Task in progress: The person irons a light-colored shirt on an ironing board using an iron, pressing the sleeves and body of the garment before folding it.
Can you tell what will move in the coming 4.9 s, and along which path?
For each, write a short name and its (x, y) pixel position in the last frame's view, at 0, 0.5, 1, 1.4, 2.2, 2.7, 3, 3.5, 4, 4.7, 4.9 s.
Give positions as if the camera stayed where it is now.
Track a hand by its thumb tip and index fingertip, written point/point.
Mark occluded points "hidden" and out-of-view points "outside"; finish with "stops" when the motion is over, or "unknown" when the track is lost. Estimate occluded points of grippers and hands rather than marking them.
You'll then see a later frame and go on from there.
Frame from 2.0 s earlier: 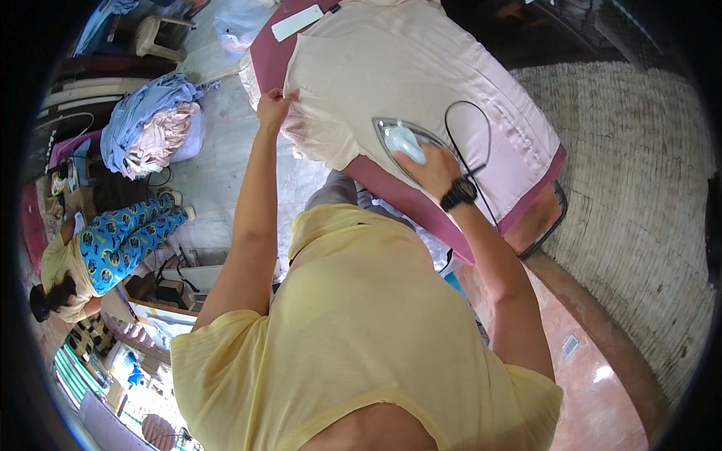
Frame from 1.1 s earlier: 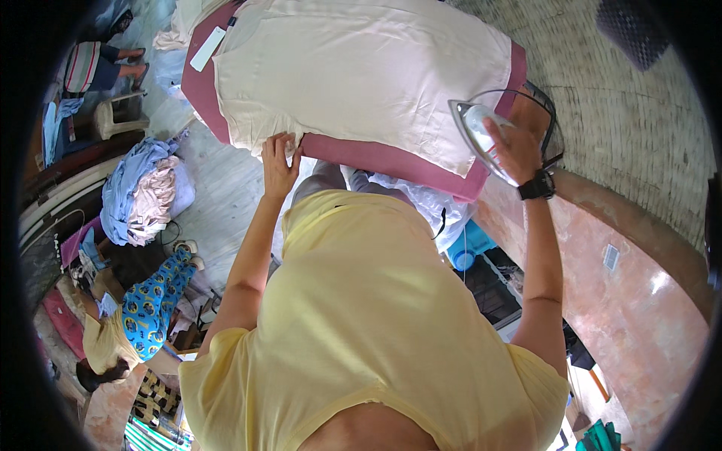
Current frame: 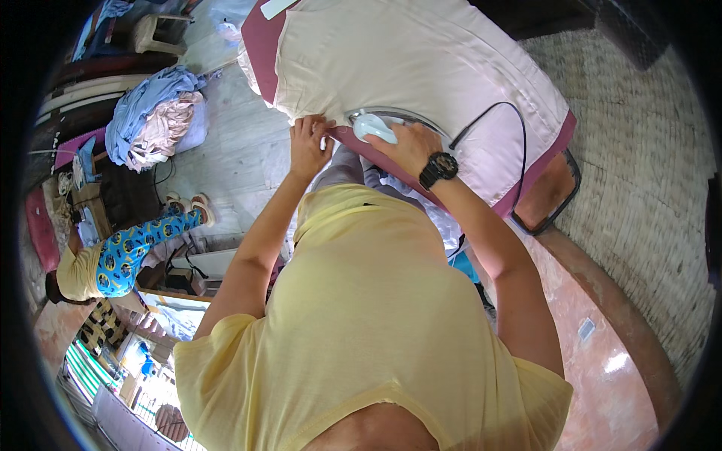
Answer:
white and steel clothes iron: (391, 130) (393, 132) (387, 128) (496, 196) (546, 205) stops
pale pink T-shirt: (412, 77) (414, 75) (411, 73) (422, 84) (415, 61) (415, 61) (415, 61) (418, 75) stops
small black thread snips: hidden hidden hidden hidden outside outside (338, 68) (368, 139) (355, 131) (354, 136) (365, 95)
left hand: (330, 136)/(334, 122) (342, 130)/(339, 128) (329, 127)/(327, 131) (323, 124)/(318, 122) outside outside (339, 72)/(331, 63) (344, 128)/(341, 126) (342, 126)/(340, 125) (336, 144)/(333, 141) (293, 167)/(278, 156)
right hand: (370, 141)/(395, 137) (372, 143)/(399, 140) (364, 138)/(392, 136) (508, 170)/(506, 190) (562, 189)/(568, 205) (438, 58)/(463, 37) (359, 76)/(358, 64) (370, 129)/(370, 148) (358, 120)/(359, 144) (356, 129)/(360, 149) (363, 88)/(364, 97)

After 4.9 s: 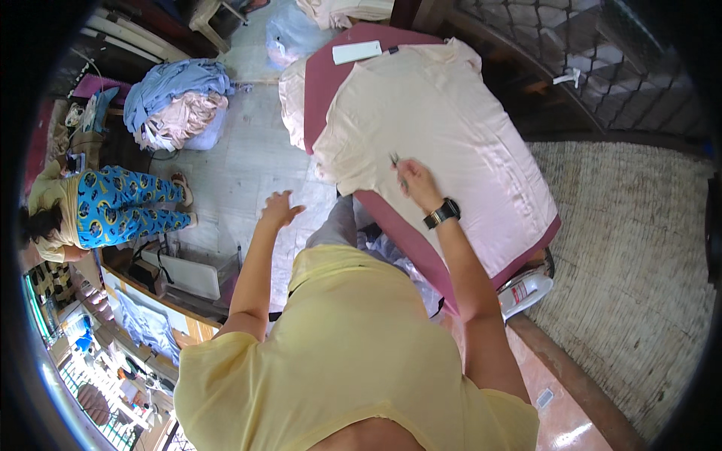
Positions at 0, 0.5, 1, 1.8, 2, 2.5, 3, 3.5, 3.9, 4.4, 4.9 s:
white and steel clothes iron: (523, 293) (523, 293) (523, 293) (527, 285) (510, 248) (468, 242) (478, 267) (481, 277) (456, 297) (469, 290) (472, 289)
small black thread snips: (398, 169) (419, 35) (428, 42) stops
left hand: (303, 209)/(290, 195) (303, 209)/(295, 200) (305, 144)/(299, 129) (411, 206)/(426, 187) (419, 196)/(430, 178) (452, 187)/(461, 177) (452, 240)/(470, 236) (504, 247)/(514, 249) (500, 248)/(508, 250) (498, 246)/(507, 250) (498, 253)/(506, 252)
right hand: (397, 161)/(394, 169) (424, 40)/(423, 38) (434, 70)/(438, 55) (542, 272)/(540, 281) (508, 235)/(517, 235) (449, 244)/(465, 235) (478, 259)/(485, 269) (485, 273)/(483, 288) (456, 295)/(454, 309) (468, 287)/(467, 299) (465, 283)/(468, 296)

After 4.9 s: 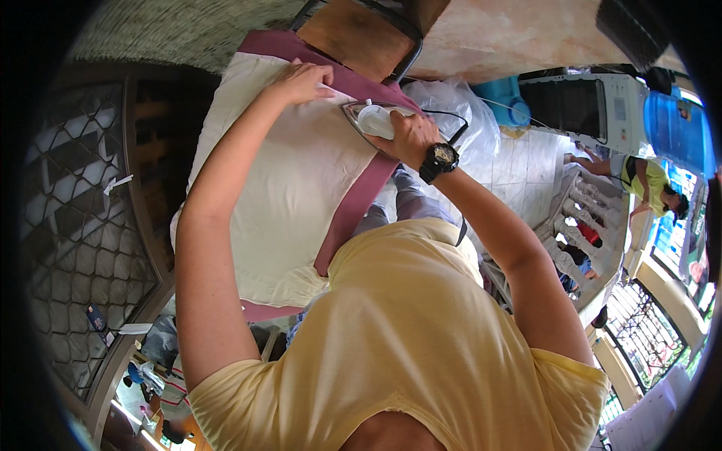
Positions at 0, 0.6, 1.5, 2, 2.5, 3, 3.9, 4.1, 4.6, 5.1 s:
white and steel clothes iron: (381, 124) (377, 126) (326, 94) (305, 87) (304, 109) (302, 199) (279, 240) (283, 272) (272, 300) (252, 331)
pale pink T-shirt: (284, 175) (284, 175) (280, 176) (282, 177) (270, 177) (265, 194) (270, 187) (271, 194) (264, 201) (267, 187)
left hand: (328, 95)/(323, 82) (324, 88)/(313, 81) (273, 63)/(267, 54) (275, 65)/(268, 57) (246, 77)/(231, 72) (307, 247)/(311, 245) (307, 259)/(307, 252) (312, 270)/(313, 266) (275, 292)/(282, 296) (257, 300)/(261, 295)
right hand: (374, 141)/(394, 123) (371, 142)/(393, 126) (333, 110)/(353, 94) (312, 97)/(337, 82) (301, 127)/(313, 101) (316, 215)/(323, 196) (299, 178)/(309, 163) (317, 230)/(300, 203) (304, 224)/(292, 206) (255, 301)/(260, 280)

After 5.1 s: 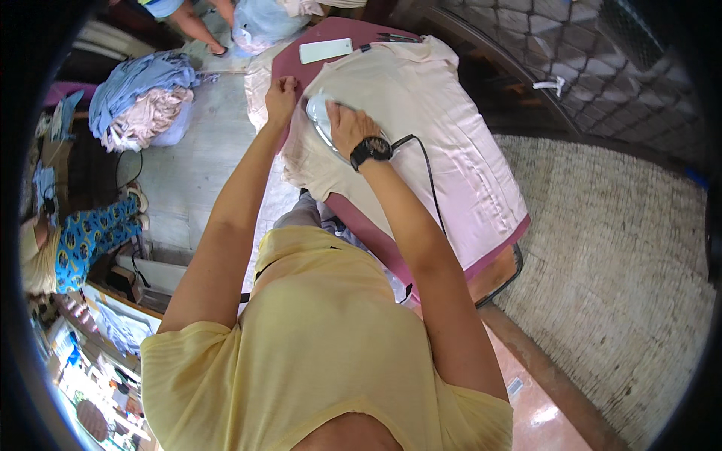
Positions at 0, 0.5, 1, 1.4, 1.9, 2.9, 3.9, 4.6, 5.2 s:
white and steel clothes iron: (336, 126) (429, 217) (397, 155) (465, 323) (436, 286) (441, 285) (473, 265) (460, 212) (398, 121)
pale pink T-shirt: (406, 147) (403, 146) (408, 150) (414, 159) (414, 159) (420, 172) (425, 176) (405, 152) (413, 153)
left hand: (295, 77)/(293, 79) (326, 81)/(311, 82) (323, 80)/(309, 71) (463, 207)/(473, 207) (477, 261)/(482, 254) (487, 221)/(495, 223) (411, 139)/(424, 132) (330, 70)/(318, 68) (334, 78)/(314, 68)
right hand: (330, 107)/(344, 118) (442, 217)/(441, 221) (401, 140)/(400, 148) (475, 310)/(475, 316) (439, 282)/(445, 290) (438, 281)/(444, 292) (484, 262)/(482, 262) (479, 208)/(474, 212) (408, 99)/(407, 116)

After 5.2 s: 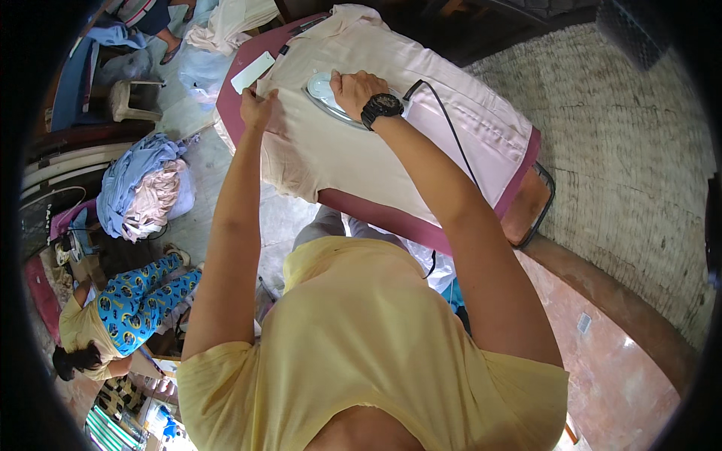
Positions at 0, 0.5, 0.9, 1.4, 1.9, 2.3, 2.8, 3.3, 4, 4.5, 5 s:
white and steel clothes iron: (342, 97) (405, 142) (258, 113) (244, 129) (321, 139) (420, 212) (496, 217) (521, 199) (507, 212) (492, 215) (473, 217)
pale pink T-shirt: (389, 118) (376, 115) (377, 130) (376, 125) (381, 120) (393, 121) stops
left hand: (277, 90)/(257, 92) (272, 88)/(269, 89) (263, 125)/(257, 127) (271, 142)/(263, 143) (266, 140)/(260, 143) (306, 130)/(302, 117) (424, 189)/(438, 165) (420, 190)/(434, 165) (394, 165)/(401, 145) (388, 170)/(394, 149) (389, 165)/(392, 147)
right hand: (337, 73)/(350, 88) (423, 130)/(430, 133) (268, 114)/(293, 93) (258, 124)/(281, 103) (328, 133)/(351, 119) (405, 198)/(424, 195) (472, 194)/(482, 199) (487, 161)/(493, 173) (472, 182)/(475, 188) (450, 193)/(456, 198) (430, 201)/(436, 205)

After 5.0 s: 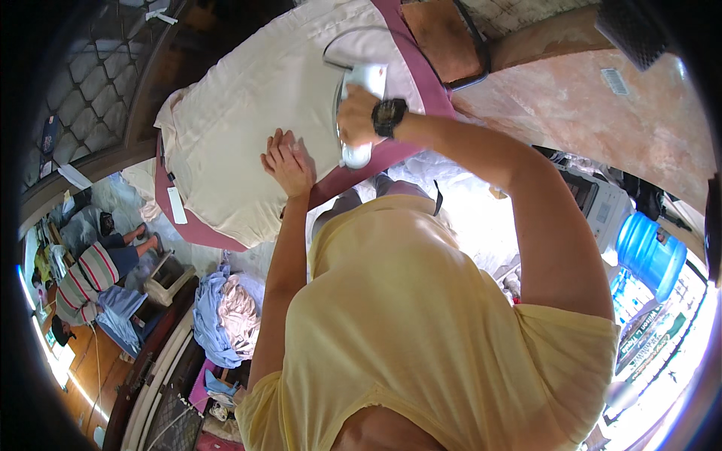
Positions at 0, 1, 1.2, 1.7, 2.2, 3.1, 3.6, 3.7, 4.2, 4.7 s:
white and steel clothes iron: (360, 113) (420, 110) (403, 76) (455, 56) (454, 47) stops
pale pink T-shirt: (276, 113) (276, 113) (276, 113) (276, 113) (282, 120) (279, 113) (168, 68) (162, 81) (312, 166) (297, 138)
left hand: (299, 145)/(287, 132) (309, 132)/(296, 116) (309, 134)/(297, 118) (315, 153)/(303, 134) (250, 235)/(234, 245) (227, 246)/(224, 235) (83, 279)/(75, 268) (106, 312)/(96, 299) (292, 314)/(292, 305) (207, 216)/(194, 214)
right hand: (346, 133)/(357, 129) (417, 115)/(440, 109) (397, 77)/(423, 73) (445, 36)/(464, 40) (439, 19)/(464, 17) (422, 88)/(421, 90) unknown

